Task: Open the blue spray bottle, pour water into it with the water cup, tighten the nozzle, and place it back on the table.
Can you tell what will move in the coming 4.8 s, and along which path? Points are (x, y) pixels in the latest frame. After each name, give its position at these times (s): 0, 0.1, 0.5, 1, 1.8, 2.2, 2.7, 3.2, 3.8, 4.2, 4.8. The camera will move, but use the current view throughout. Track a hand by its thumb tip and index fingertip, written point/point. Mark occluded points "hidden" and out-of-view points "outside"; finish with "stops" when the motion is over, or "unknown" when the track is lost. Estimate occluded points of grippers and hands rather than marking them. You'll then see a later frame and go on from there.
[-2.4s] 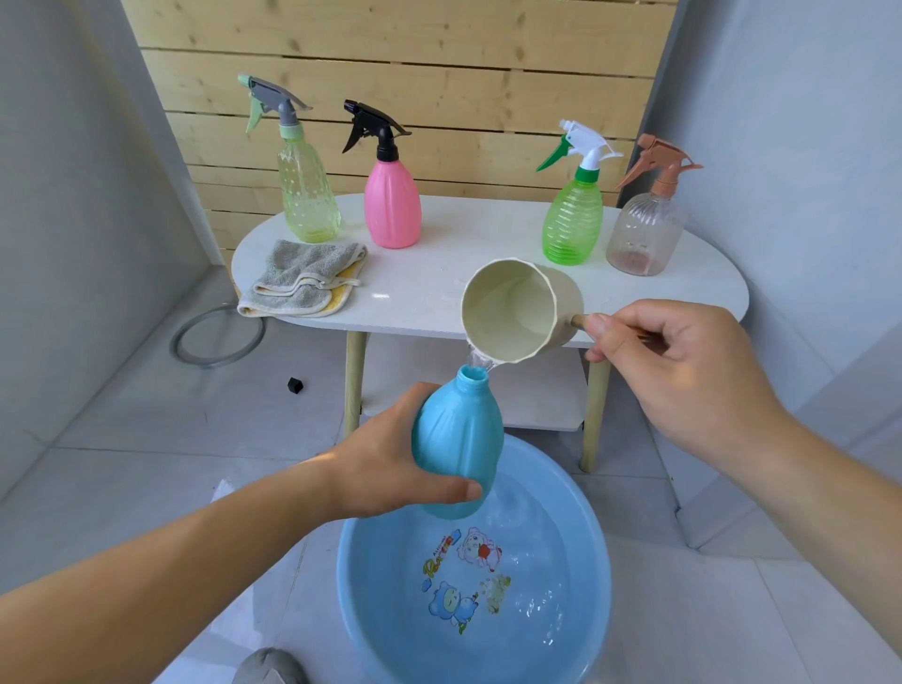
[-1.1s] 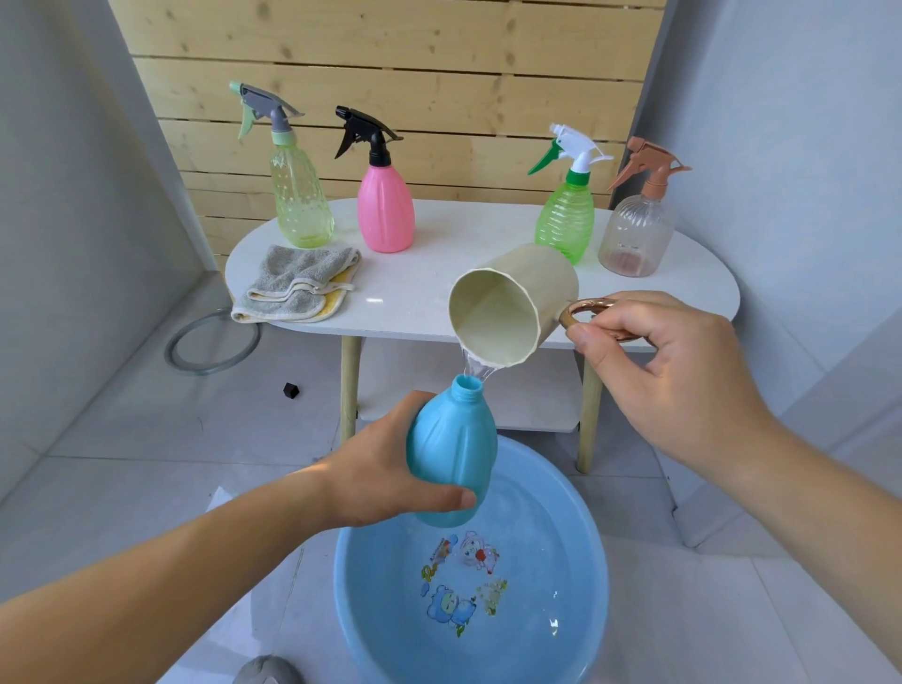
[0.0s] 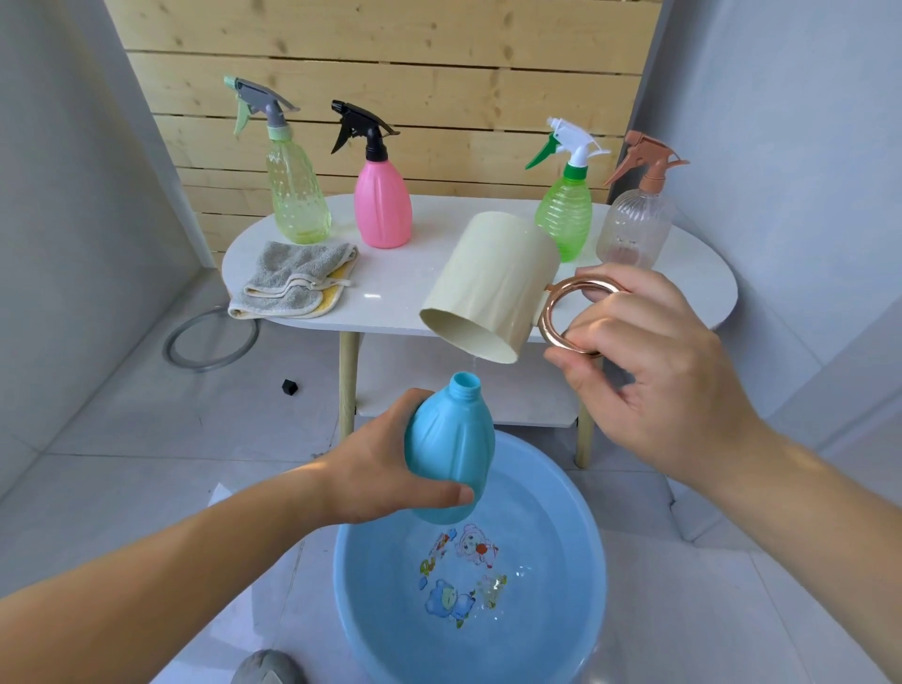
blue spray bottle body: (450, 447) (449, 446) (427, 443) (438, 469) (439, 467) (430, 454) (430, 433) (446, 448) (453, 443) stops
cream cup with ring handle: (492, 286) (492, 299) (490, 448) (483, 490) (480, 498) (473, 515) (498, 416) (510, 347) (502, 330) stops
left hand: (468, 500)/(455, 408) (466, 499)/(453, 408) (442, 491)/(431, 413) (451, 516)/(443, 437) (454, 513)/(443, 439) (448, 500)/(436, 422) (453, 484)/(437, 396) (465, 498)/(450, 408) (476, 493)/(460, 405) stops
right hand: (564, 330)/(577, 345) (559, 332)/(562, 356) (514, 438)/(535, 469) (493, 504)/(515, 521) (489, 518)/(504, 528) (489, 502)/(498, 527) (545, 413)/(553, 437) (588, 345)/(587, 382) (578, 328)/(570, 368) (574, 329)/(563, 361) (576, 327)/(564, 358)

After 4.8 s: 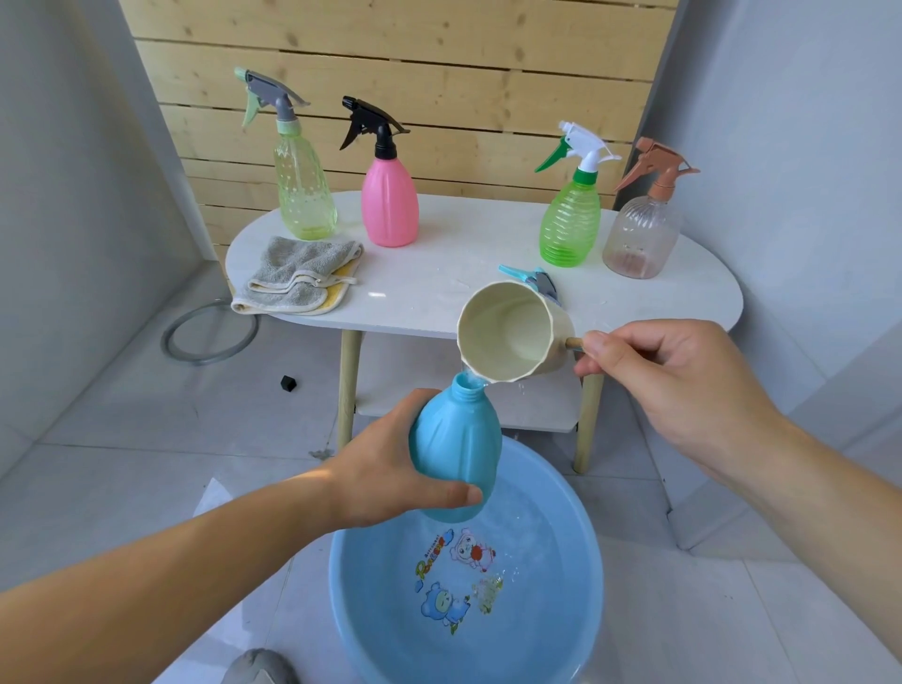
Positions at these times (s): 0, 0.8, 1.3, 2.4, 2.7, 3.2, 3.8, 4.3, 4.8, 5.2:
blue spray bottle body: (457, 446) (456, 454) (456, 457) (456, 461) (456, 461) (456, 463) (454, 457) (449, 470) (445, 482) (445, 471)
cream cup with ring handle: (514, 331) (522, 322) (523, 320) (518, 320) (517, 317) (512, 313) (499, 316) (504, 461) (487, 495) (479, 494)
left hand: (476, 498)/(462, 408) (476, 507)/(463, 413) (476, 506)/(462, 414) (475, 511)/(463, 416) (475, 511)/(463, 417) (477, 513)/(462, 417) (473, 505)/(460, 414) (468, 519)/(455, 432) (463, 535)/(452, 453) (463, 521)/(454, 445)
right hand: (588, 334)/(575, 365) (594, 331)/(582, 355) (596, 332)/(582, 346) (589, 342)/(580, 356) (589, 343)/(581, 358) (583, 347)/(581, 361) (565, 359)/(565, 373) (517, 447)/(527, 476) (503, 510)/(531, 523) (495, 521)/(510, 536)

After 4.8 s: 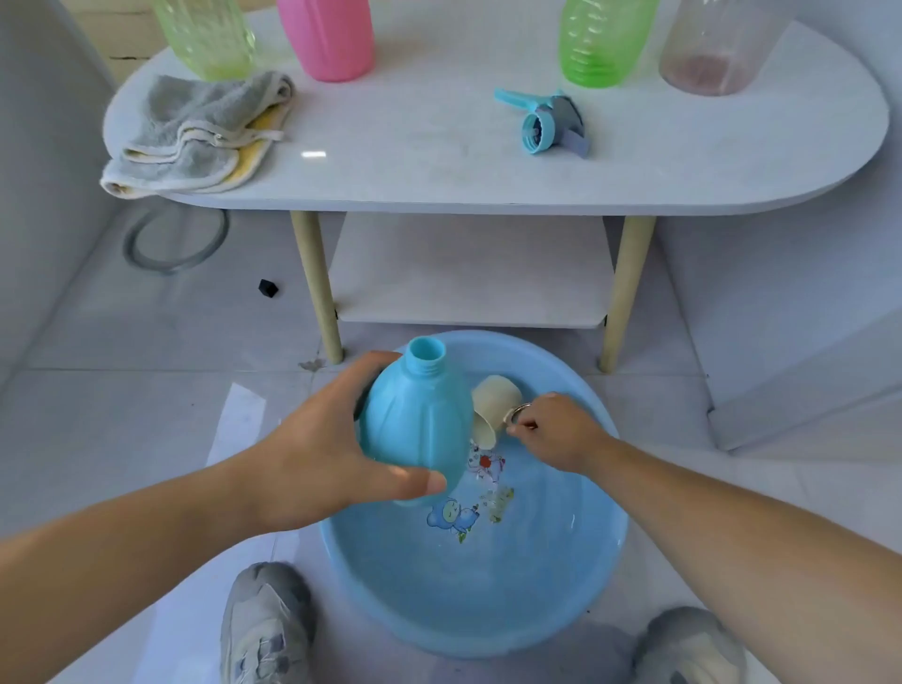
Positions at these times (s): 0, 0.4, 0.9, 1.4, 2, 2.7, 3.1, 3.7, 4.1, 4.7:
blue spray bottle body: (416, 420) (415, 406) (405, 405) (383, 394) (364, 375) (395, 385) (394, 391) (397, 390) stops
cream cup with ring handle: (493, 409) (485, 406) (481, 427) (475, 386) (491, 238) (468, 215) stops
left hand: (439, 493)/(427, 377) (438, 475)/(430, 367) (428, 471)/(417, 363) (415, 464)/(391, 339) (399, 442)/(369, 315) (427, 452)/(404, 329) (427, 463)/(407, 332) (429, 458)/(406, 331) (429, 460)/(406, 333) (431, 457)/(408, 338)
right hand: (512, 424)/(545, 440) (503, 435)/(522, 449) (497, 443)/(526, 460) (511, 379)/(513, 410) (634, 231)/(615, 299) (609, 210)/(573, 279) (590, 200)/(560, 271) (591, 220)/(567, 286) (604, 215)/(576, 282) (601, 209)/(573, 280)

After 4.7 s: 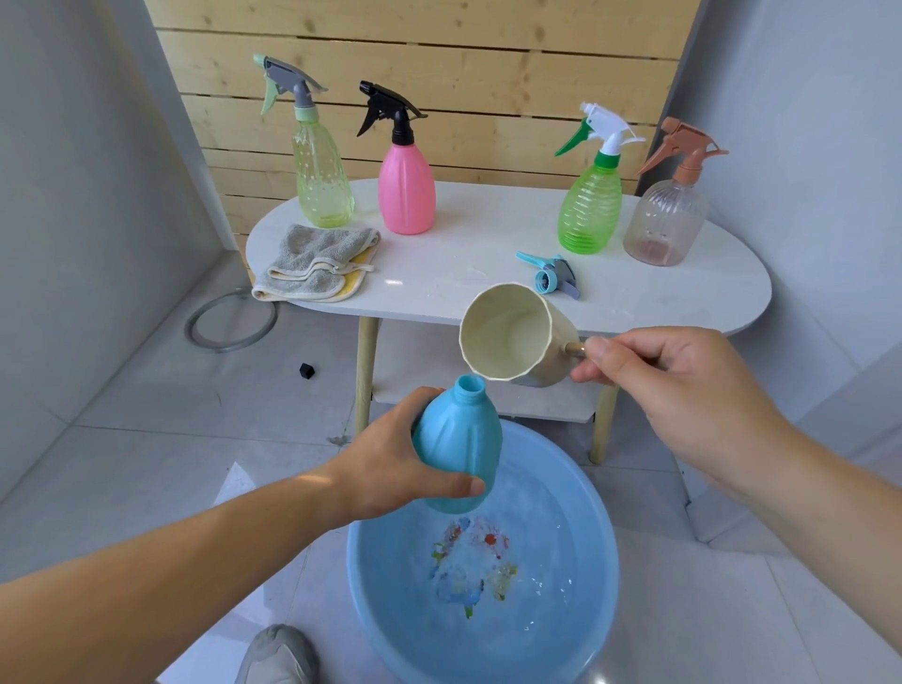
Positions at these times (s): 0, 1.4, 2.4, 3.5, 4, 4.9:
blue spray bottle body: (458, 444) (461, 445) (459, 444) (493, 400) (511, 397) (474, 388)
cream cup with ring handle: (517, 334) (521, 340) (557, 401) (663, 273) (650, 255) (650, 255)
left hand: (479, 488)/(462, 408) (477, 488)/(464, 409) (479, 489)/(465, 408) (518, 445)/(494, 364) (534, 439)/(513, 363) (497, 426)/(474, 356)
right hand: (588, 341)/(574, 374) (580, 355)/(568, 371) (580, 427)/(593, 443) (723, 255)/(718, 267) (737, 233)/(724, 254) (537, 285)/(544, 275)

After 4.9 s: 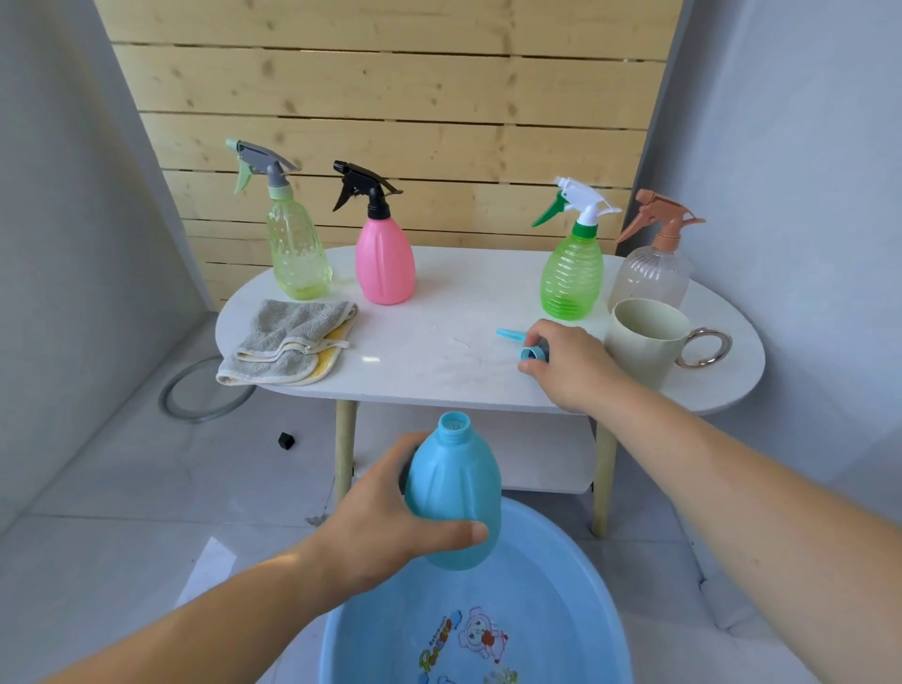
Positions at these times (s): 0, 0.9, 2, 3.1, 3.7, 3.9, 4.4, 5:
blue spray bottle body: (454, 491) (443, 508) (454, 347) (467, 321) stops
blue and gray spray nozzle: (531, 347) (561, 259) (459, 227) (466, 232) (459, 234) (459, 233) (469, 232) (467, 234)
left hand: (480, 541)/(454, 449) (476, 560)/(446, 456) (486, 374)/(459, 312) (494, 350)/(460, 293) (490, 348)/(461, 294) (494, 348)/(455, 296) (494, 347)/(460, 293) (492, 349)/(468, 291)
right hand: (521, 360)/(527, 349) (553, 334)/(550, 298) (470, 267)/(463, 210) (474, 269)/(461, 248) (468, 271)/(455, 248) (469, 272)/(457, 249) (477, 270)/(466, 244) (476, 270)/(466, 247)

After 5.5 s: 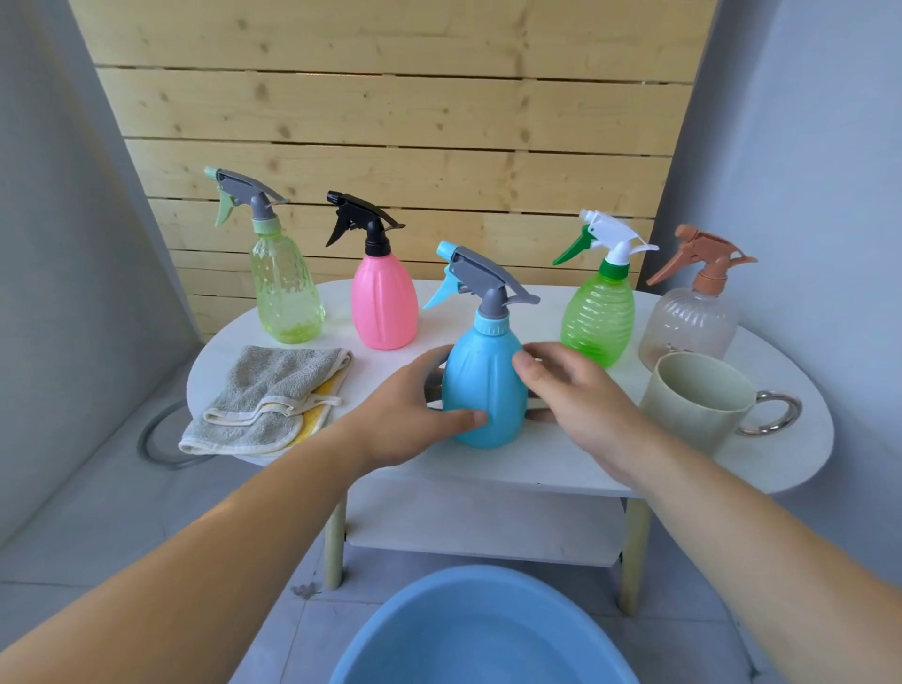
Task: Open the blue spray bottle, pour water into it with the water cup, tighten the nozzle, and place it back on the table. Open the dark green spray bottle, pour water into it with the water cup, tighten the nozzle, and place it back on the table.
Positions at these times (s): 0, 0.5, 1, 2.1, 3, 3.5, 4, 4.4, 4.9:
blue spray bottle body: (486, 385) (491, 336) (488, 308) stops
blue and gray spray nozzle: (481, 281) (487, 242) (482, 223) stops
dark green ribbed spray bottle body: (599, 319) (599, 319) (599, 319) (597, 325) (573, 620) (579, 567) (558, 555) (472, 522) (440, 517)
white and green spray nozzle: (609, 237) (609, 237) (609, 237) (626, 226) (704, 411) (688, 402) (679, 410) (708, 321) (574, 392)
left hand: (486, 421)/(472, 352) (496, 362)/(477, 313) (496, 322)/(475, 282) (530, 403)/(505, 349) (556, 581)/(592, 565) (608, 654)/(539, 503) (568, 554)/(539, 521) (450, 496)/(470, 527) (435, 538)/(430, 535)
right hand: (512, 352)/(505, 354) (512, 309)/(499, 313) (515, 289)/(494, 294) (626, 239)/(620, 219) (669, 463)/(638, 442) (642, 448)/(638, 419) (634, 446)/(628, 422) (660, 346)/(668, 323) (546, 394)/(563, 402)

